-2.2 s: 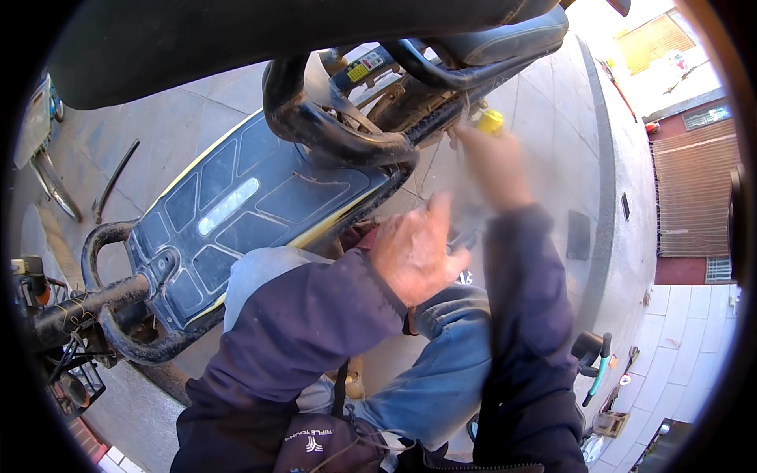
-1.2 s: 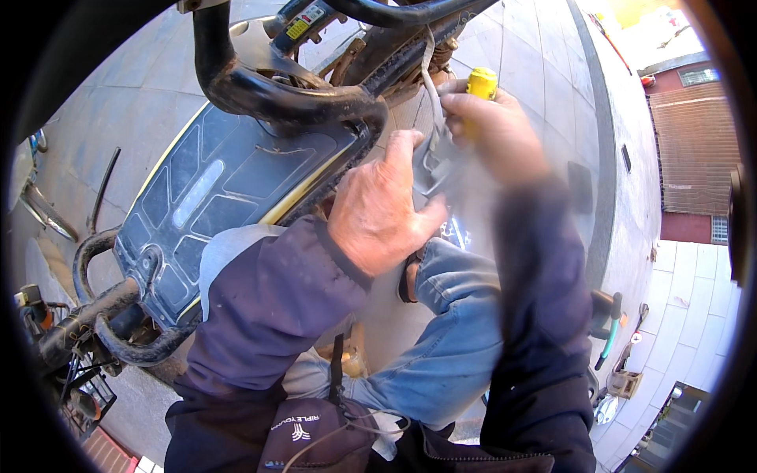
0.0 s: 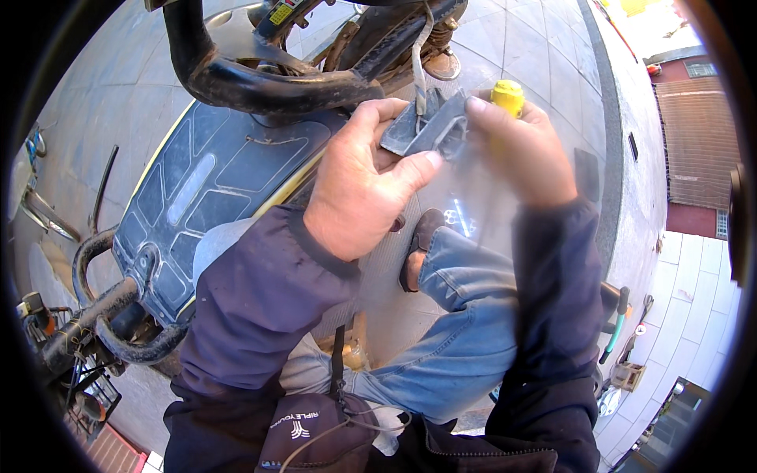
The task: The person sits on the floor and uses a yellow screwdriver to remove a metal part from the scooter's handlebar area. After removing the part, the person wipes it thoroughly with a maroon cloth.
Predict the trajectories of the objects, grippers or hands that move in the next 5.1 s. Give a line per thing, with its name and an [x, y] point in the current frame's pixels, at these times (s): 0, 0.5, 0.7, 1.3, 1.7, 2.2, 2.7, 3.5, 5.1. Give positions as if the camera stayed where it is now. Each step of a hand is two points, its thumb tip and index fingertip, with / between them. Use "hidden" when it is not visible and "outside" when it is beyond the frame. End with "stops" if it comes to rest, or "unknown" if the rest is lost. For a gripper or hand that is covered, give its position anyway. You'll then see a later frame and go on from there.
yellow-handled screwdriver: [506, 101] [514, 112] [522, 112] [526, 112] [518, 115] [528, 110] [546, 105] [541, 109] [583, 111]
gray charging socket with flap and cable: [428, 125] [431, 116] [434, 115] [435, 114] [425, 118] [413, 122] [411, 129] [409, 132] [418, 130]
left hand: [437, 157]/[417, 111] [414, 138]/[415, 107] [414, 136]/[421, 105] [415, 133]/[425, 104] [427, 144]/[417, 105] [410, 150]/[394, 99] [404, 153]/[392, 110] [404, 156]/[391, 111] [433, 164]/[400, 121]
right hand: [474, 100]/[468, 106] [472, 126]/[470, 118] [479, 124]/[475, 117] [483, 126]/[478, 115] [473, 131]/[473, 121] [490, 107]/[502, 112] [575, 90]/[566, 85] [589, 94]/[577, 89] [635, 111]/[616, 105]

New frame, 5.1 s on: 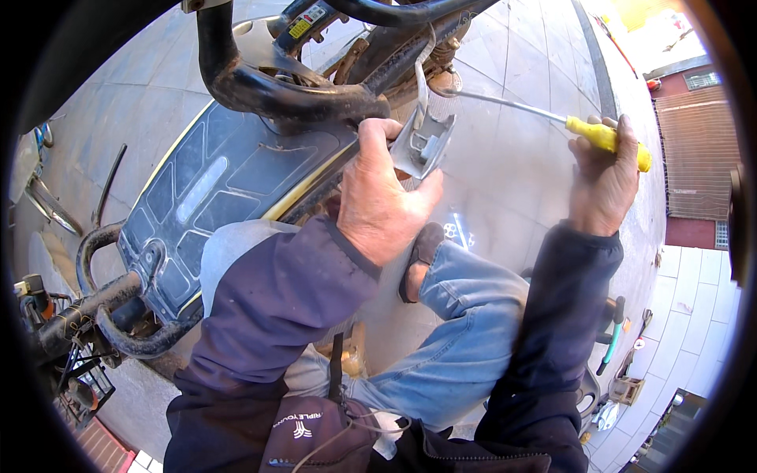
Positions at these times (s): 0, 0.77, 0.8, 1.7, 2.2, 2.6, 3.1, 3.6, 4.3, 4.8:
yellow-handled screwdriver: [575, 125] [548, 137] [548, 136] [573, 160] [573, 162] [569, 163] [558, 161] [541, 144] [558, 124] [585, 130]
gray charging socket with flap and cable: [421, 142] [369, 84] [363, 79] [425, 105] [435, 106] [454, 111] [427, 125] [429, 141] [421, 143] [416, 141]
left hand: [434, 174]/[406, 133] [383, 97]/[373, 82] [364, 86]/[366, 81] [418, 62]/[430, 94] [429, 62]/[435, 91] [439, 51]/[460, 81] [419, 125]/[414, 119] [434, 169]/[409, 134] [430, 168]/[402, 141] [423, 167]/[398, 139]
right hand: [624, 122]/[607, 118] [599, 119]/[584, 117] [599, 119]/[584, 117] [619, 143]/[605, 144] [623, 140]/[610, 143] [619, 151]/[607, 155] [598, 144]/[586, 142] [582, 120]/[575, 123] [624, 127]/[602, 114] [647, 142]/[621, 129]

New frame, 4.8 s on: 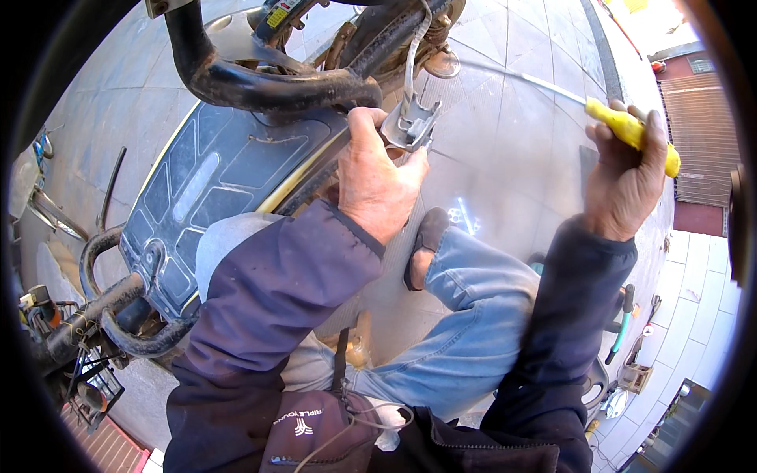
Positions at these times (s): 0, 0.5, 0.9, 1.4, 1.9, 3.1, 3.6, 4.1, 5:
yellow-handled screwdriver: [591, 108] [572, 128] [567, 133] [406, 233] hidden [380, 234] stops
gray charging socket with flap and cable: [410, 124] [415, 128] [395, 101] [392, 98] [399, 108] [410, 106] [413, 104] [406, 111] [426, 110]
maroon cloth: [389, 215] [389, 215] [389, 215] [389, 215] hidden [458, 104] [455, 119] [444, 124] [444, 168]
left hand: [419, 151]/[391, 122] [423, 157]/[396, 124] [411, 122]/[373, 100] [416, 109]/[379, 88] [421, 130]/[382, 98] [420, 114]/[402, 89] [425, 116]/[415, 90] [423, 122]/[413, 97] [432, 130]/[416, 95]
right hand: [658, 122]/[630, 107] [657, 128]/[624, 104] [603, 115]/[591, 118] [411, 231]/[412, 227] [394, 202]/[398, 195] [513, 114]/[512, 81] [490, 89]/[488, 76] [455, 121]/[456, 106] [465, 122]/[461, 115]

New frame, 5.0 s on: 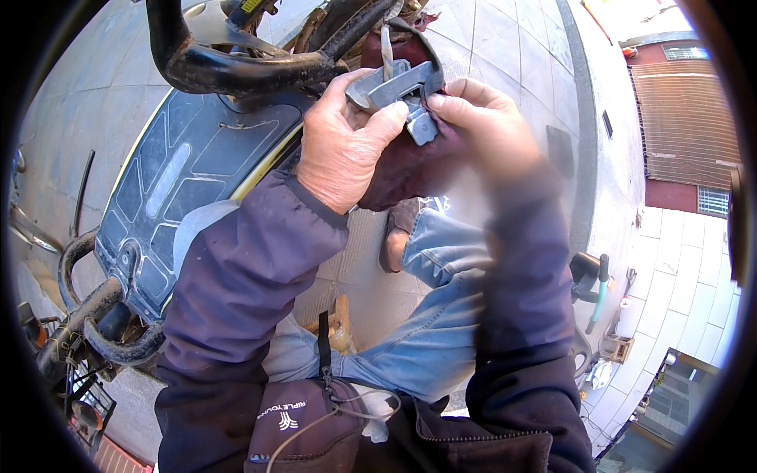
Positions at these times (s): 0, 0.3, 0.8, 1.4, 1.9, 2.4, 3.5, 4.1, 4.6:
gray charging socket with flap and cable: [396, 89] [392, 85] [391, 84] [385, 86] [390, 90] [380, 81] [412, 90] [416, 94] [398, 99]
maroon cloth: [416, 142] [423, 134] [431, 123] [422, 140] [424, 147] [419, 133] [428, 146] [449, 130] [447, 102]
left hand: [403, 107]/[386, 75] [403, 104]/[386, 74] [405, 105]/[386, 71] [404, 108]/[384, 72] [410, 112]/[387, 72] [395, 94]/[380, 73] [376, 77]/[408, 77] [398, 89]/[409, 75] [415, 110]/[392, 82]
right hand: [435, 99]/[430, 94] [449, 94]/[447, 88] [452, 87]/[449, 84] [434, 105]/[434, 95] [438, 102]/[436, 95] [433, 112]/[437, 104] [441, 99]/[443, 92] [490, 81]/[486, 72] [496, 64]/[489, 57]

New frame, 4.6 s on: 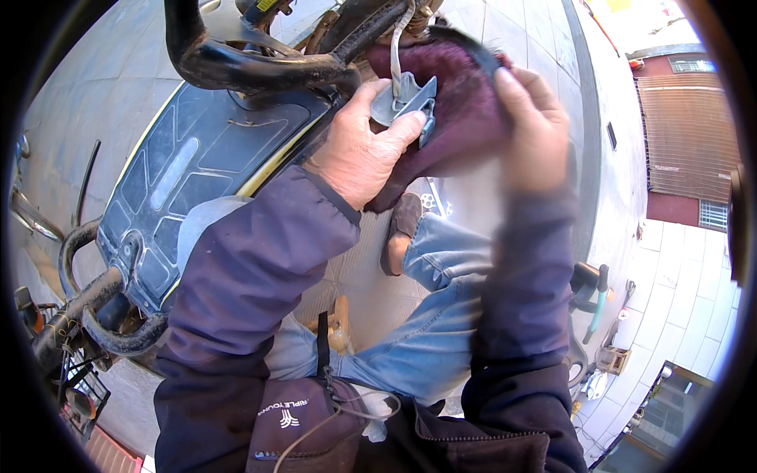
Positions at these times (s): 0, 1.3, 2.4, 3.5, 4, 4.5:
gray charging socket with flap and cable: [407, 104] [401, 119] [411, 121] [423, 130] [430, 119] [419, 130]
maroon cloth: [455, 109] [387, 52] [403, 75] [401, 61] [444, 46] [421, 72]
left hand: [424, 116]/[402, 87] [419, 135]/[406, 104] [422, 143]/[410, 96] [427, 152]/[422, 116] [430, 149]/[421, 106] [425, 149]/[417, 109]
right hand: [504, 74]/[498, 67] [397, 52]/[406, 64] [422, 41]/[420, 35] [409, 51]/[415, 66] outside [415, 49]/[415, 59]

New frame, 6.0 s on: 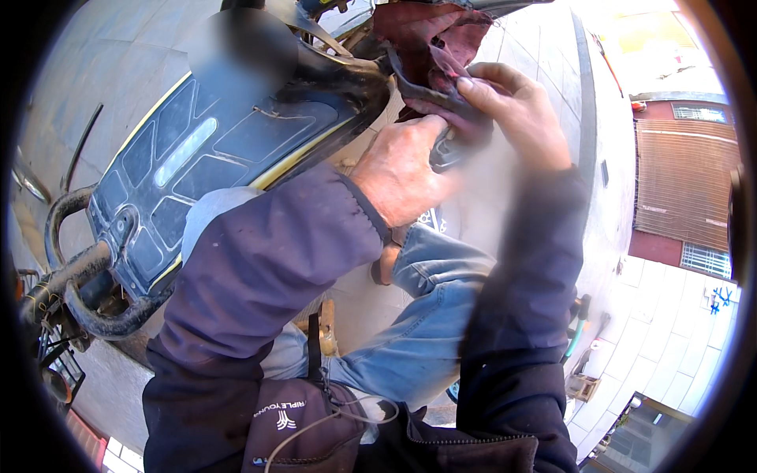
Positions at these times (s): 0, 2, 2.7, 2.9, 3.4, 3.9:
maroon cloth: [435, 59] [459, 69] [443, 76] [441, 72] [478, 91] [461, 86]
right hand: [465, 78]/[465, 71] [474, 69]/[464, 72] [444, 75]/[439, 76] [443, 89]/[438, 88] [517, 65]/[513, 69] [473, 103]/[458, 93]

